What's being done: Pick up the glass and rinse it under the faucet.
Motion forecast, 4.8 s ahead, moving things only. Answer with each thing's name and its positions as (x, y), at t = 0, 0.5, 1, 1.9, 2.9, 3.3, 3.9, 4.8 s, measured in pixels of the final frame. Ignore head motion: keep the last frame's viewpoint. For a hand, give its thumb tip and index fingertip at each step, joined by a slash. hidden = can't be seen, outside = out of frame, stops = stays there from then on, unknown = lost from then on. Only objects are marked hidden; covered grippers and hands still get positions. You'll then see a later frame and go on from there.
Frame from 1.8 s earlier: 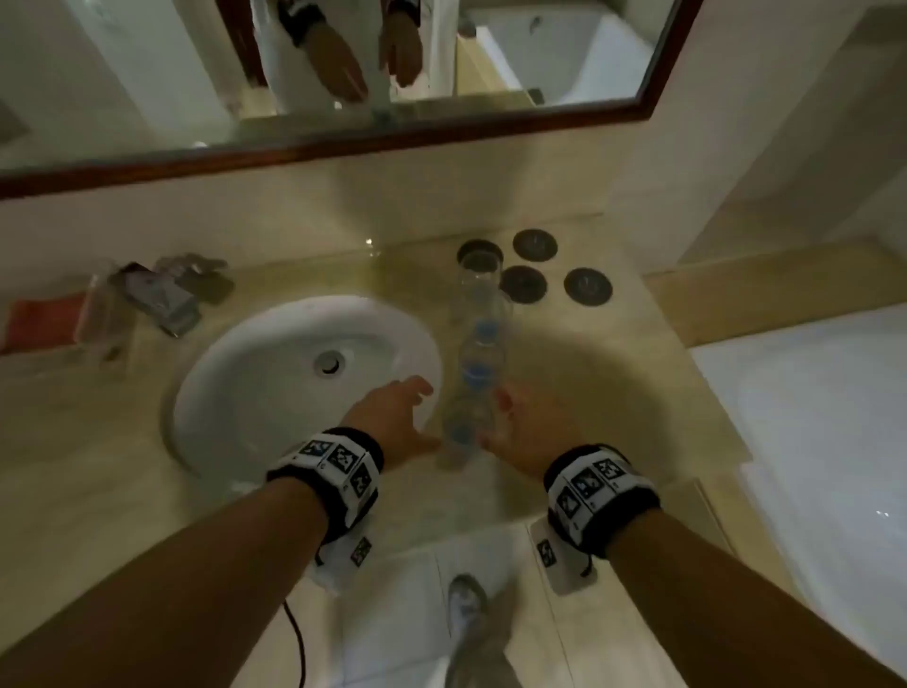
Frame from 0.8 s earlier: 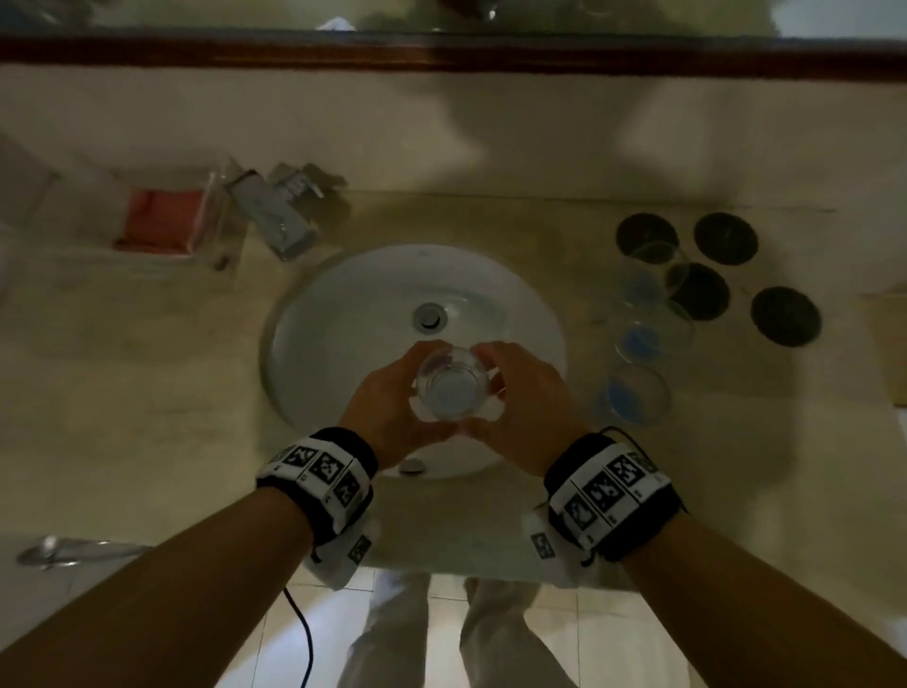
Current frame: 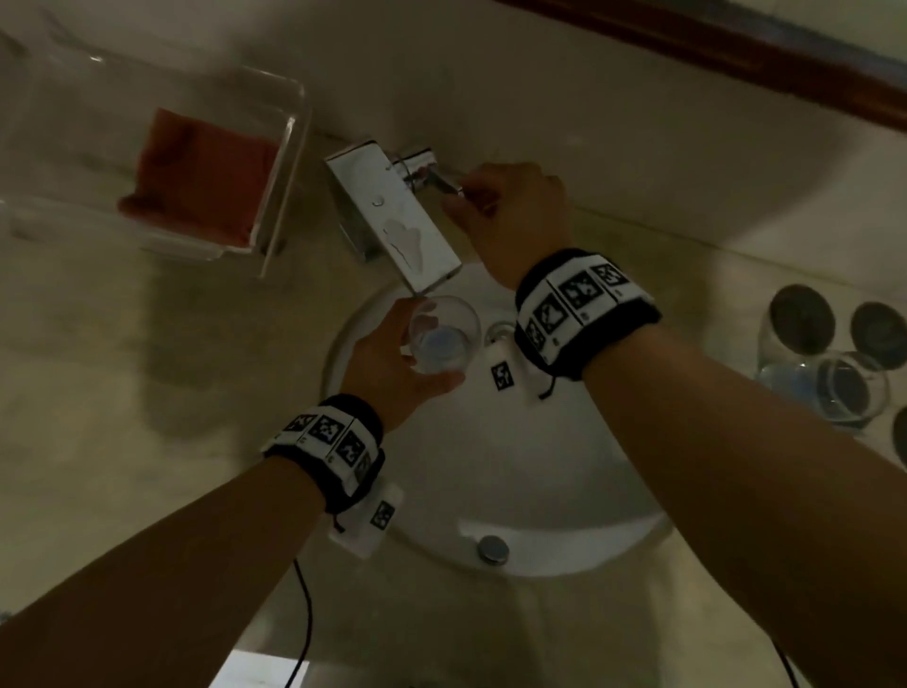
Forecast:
clear drinking glass: (444, 336) (428, 329) (432, 331) (438, 359) (430, 329) (440, 363) (439, 392) (734, 355)
left hand: (458, 376)/(432, 310) (457, 367)/(421, 305) (452, 368)/(424, 297) (436, 327)/(435, 341) (443, 365)/(427, 312) (446, 337)/(446, 334) (451, 352)/(439, 377) (757, 403)/(734, 342)
right hand: (448, 193)/(458, 206) (466, 195)/(473, 205) (438, 372)/(448, 310) (435, 319)/(453, 360) (450, 359)/(453, 321) (448, 321)/(453, 329) (449, 226)/(460, 196) (825, 479)/(852, 456)

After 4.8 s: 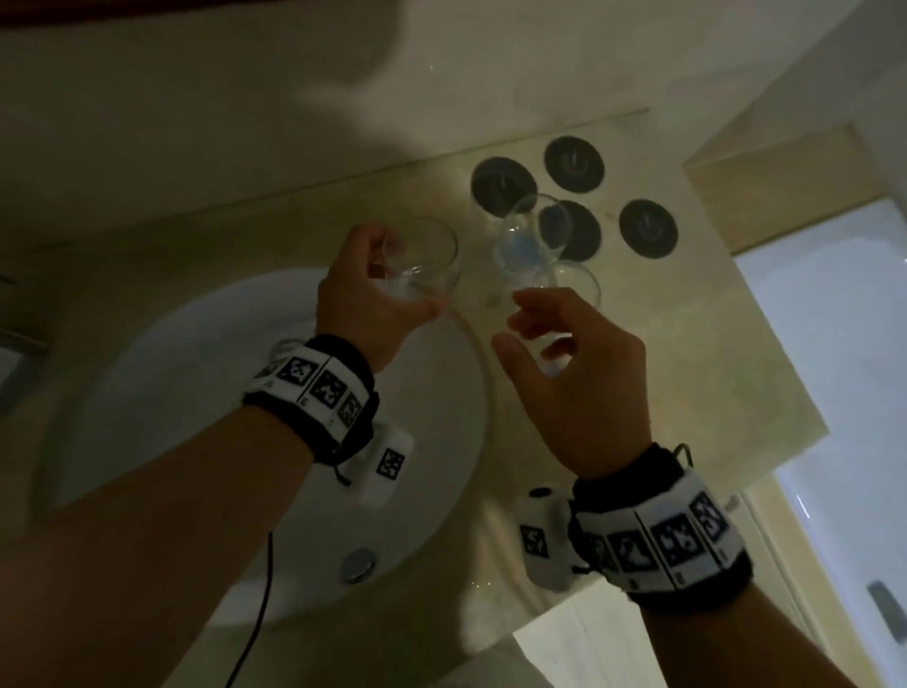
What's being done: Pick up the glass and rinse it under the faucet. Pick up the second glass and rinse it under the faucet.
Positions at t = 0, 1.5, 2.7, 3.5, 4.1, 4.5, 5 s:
clear drinking glass: (418, 261) (462, 245) stops
clear drinking glass: hidden (531, 384) (128, 431) (167, 419) (180, 419) (169, 423) (160, 404)
left hand: (453, 293)/(410, 250) (520, 419)/(528, 337) (177, 447)/(129, 407) (166, 406)/(175, 414) (148, 395)/(185, 415) (143, 403)/(172, 406) (200, 433)/(149, 409)
right hand: (499, 333)/(515, 297) (496, 413)/(534, 341) (77, 297)/(13, 258) (164, 412)/(183, 395) (119, 409)/(184, 381) (114, 412)/(175, 379) (191, 431)/(177, 379)

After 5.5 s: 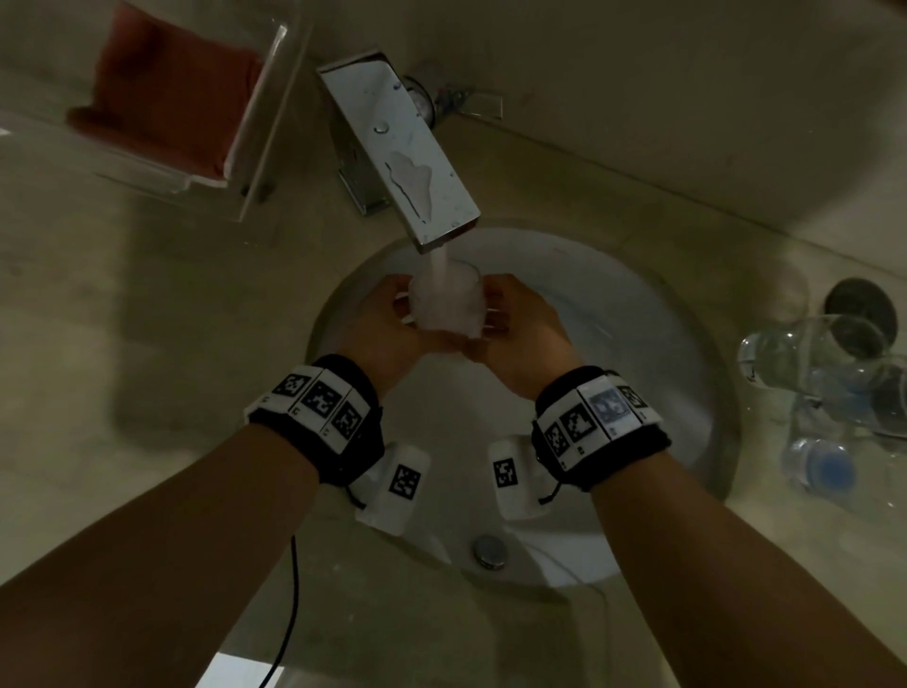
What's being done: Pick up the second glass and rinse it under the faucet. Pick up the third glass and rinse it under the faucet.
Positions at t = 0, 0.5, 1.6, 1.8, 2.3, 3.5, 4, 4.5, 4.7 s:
clear drinking glass: (446, 299) (452, 332) (630, 431) (763, 494) (825, 587) (806, 565) stops
clear drinking glass: (846, 472) (846, 472) (846, 472) (846, 472) (846, 472) (880, 465) (885, 387) (494, 324) (454, 326)
chrome faucet lever: (479, 104) (479, 104) (479, 104) (479, 104) (479, 104) (479, 104) (479, 104) (479, 104) (461, 122)
left hand: (473, 334)/(437, 297) (455, 284)/(448, 320) (693, 463)/(637, 398) (810, 588)/(781, 476) (865, 683)/(859, 565) outside/(901, 427) outside (522, 390)/(474, 289) (471, 373)/(429, 297)
right hand: (452, 337)/(470, 290) (495, 222)/(533, 168) (680, 433)/(691, 408) (793, 557)/(840, 513) (886, 679)/(901, 616) outside outside (540, 272)/(543, 235) (456, 149)/(471, 140)

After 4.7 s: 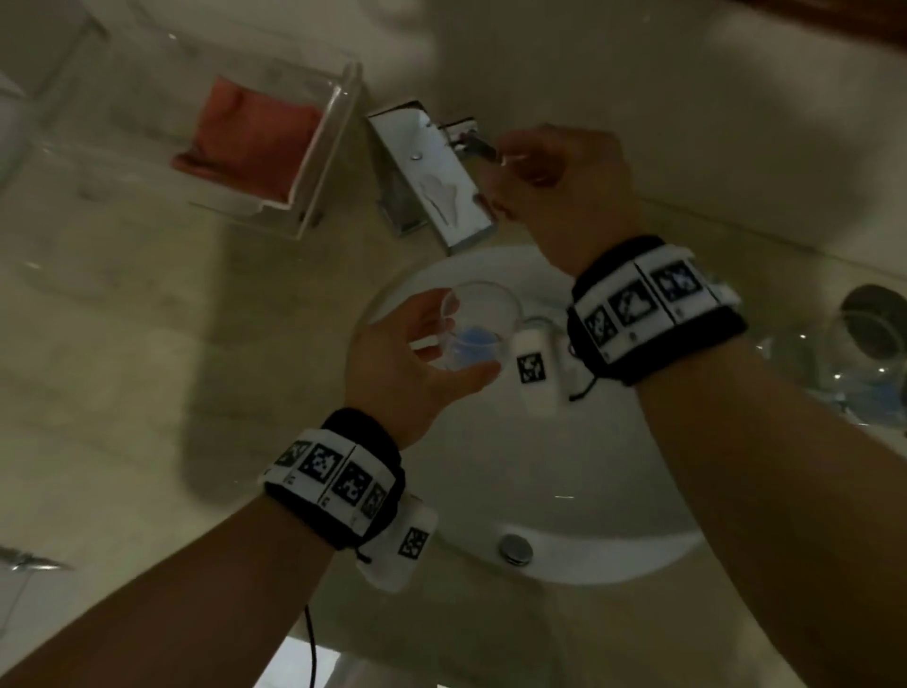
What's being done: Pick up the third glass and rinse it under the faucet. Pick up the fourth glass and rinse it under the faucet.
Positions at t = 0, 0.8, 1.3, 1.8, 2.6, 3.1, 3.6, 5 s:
clear drinking glass: (478, 328) (474, 301) (474, 301) (484, 357) (469, 294) (477, 345) (474, 329) (730, 384)
left hand: (492, 362)/(455, 298) (481, 339)/(457, 283) (476, 331)/(465, 281) (473, 309)/(464, 344) (466, 330)/(448, 270) (460, 291)/(469, 334) (468, 283)/(475, 311) (728, 440)/(708, 355)
right hand: (477, 167)/(490, 160) (479, 347)/(493, 278) (481, 334)/(499, 281) (484, 314)/(499, 347) (476, 333)/(495, 280) (481, 292)/(491, 345) (480, 275)/(483, 326) (784, 373)/(798, 354)

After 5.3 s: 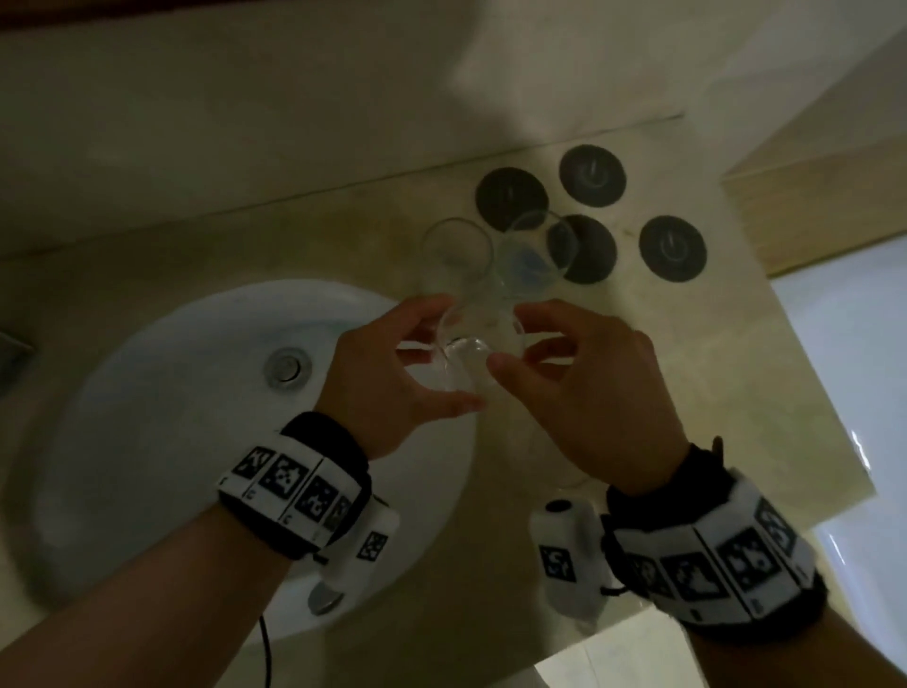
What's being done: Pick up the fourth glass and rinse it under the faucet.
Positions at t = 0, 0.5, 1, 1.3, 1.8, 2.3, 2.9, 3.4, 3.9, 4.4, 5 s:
clear drinking glass: (476, 345) (516, 348) stops
clear drinking glass: (534, 254) (534, 254) (534, 254) (534, 254) (530, 257) (549, 242) (416, 220) (165, 395) (140, 408) (127, 394) (148, 398)
left hand: (491, 403)/(459, 305) (522, 400)/(502, 313) (556, 364)/(517, 273) (602, 205)/(542, 179) (613, 178)/(563, 223) (602, 205)/(582, 210) (430, 299)/(359, 143) (142, 458)/(69, 397) (122, 449)/(48, 415) (110, 433)/(44, 405) (115, 440)/(68, 397)
right hand: (488, 347)/(509, 306) (547, 366)/(554, 328) (582, 294)/(586, 269) (570, 271)/(579, 241) (546, 285)/(554, 237) (574, 279)/(580, 222) (434, 301)/(419, 177) (1, 401)/(33, 345) outside/(13, 246) outside/(36, 252) (116, 464)/(109, 381)

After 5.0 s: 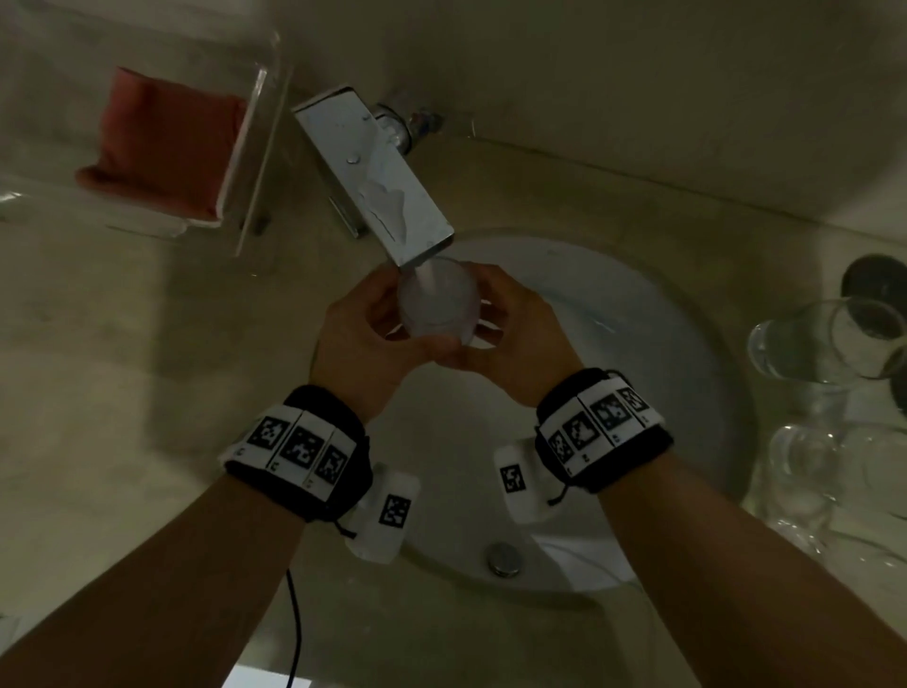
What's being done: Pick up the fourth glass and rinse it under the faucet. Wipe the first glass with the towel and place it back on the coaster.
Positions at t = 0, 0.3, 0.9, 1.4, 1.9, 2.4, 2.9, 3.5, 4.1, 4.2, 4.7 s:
clear drinking glass: (438, 299) (458, 356) (437, 334) (438, 337) (432, 313) (438, 304) (443, 362) (432, 370) (415, 408) (411, 409) (189, 349)
chrome faucet lever: (451, 123) (451, 123) (451, 123) (451, 123) (451, 123) (451, 123) (451, 123) (434, 142) (422, 137) (422, 137) hidden
left hand: (454, 336)/(424, 274) (444, 308)/(446, 349) (423, 287)/(433, 305) (423, 287)/(429, 320) (439, 335)/(417, 301) (447, 343)/(424, 273) (447, 314)/(449, 345) (440, 318)/(439, 355) (441, 348)/(406, 398) (437, 347)/(417, 382) (208, 351)/(162, 300)
right hand: (434, 355)/(453, 276) (451, 319)/(460, 350) (427, 282)/(446, 308) (430, 289)/(447, 338) (451, 349)/(453, 288) (450, 350)/(458, 281) (441, 314)/(455, 365) (470, 196)/(462, 148) (459, 300)/(462, 312) (427, 273)/(434, 304) (92, 117)/(125, 128)

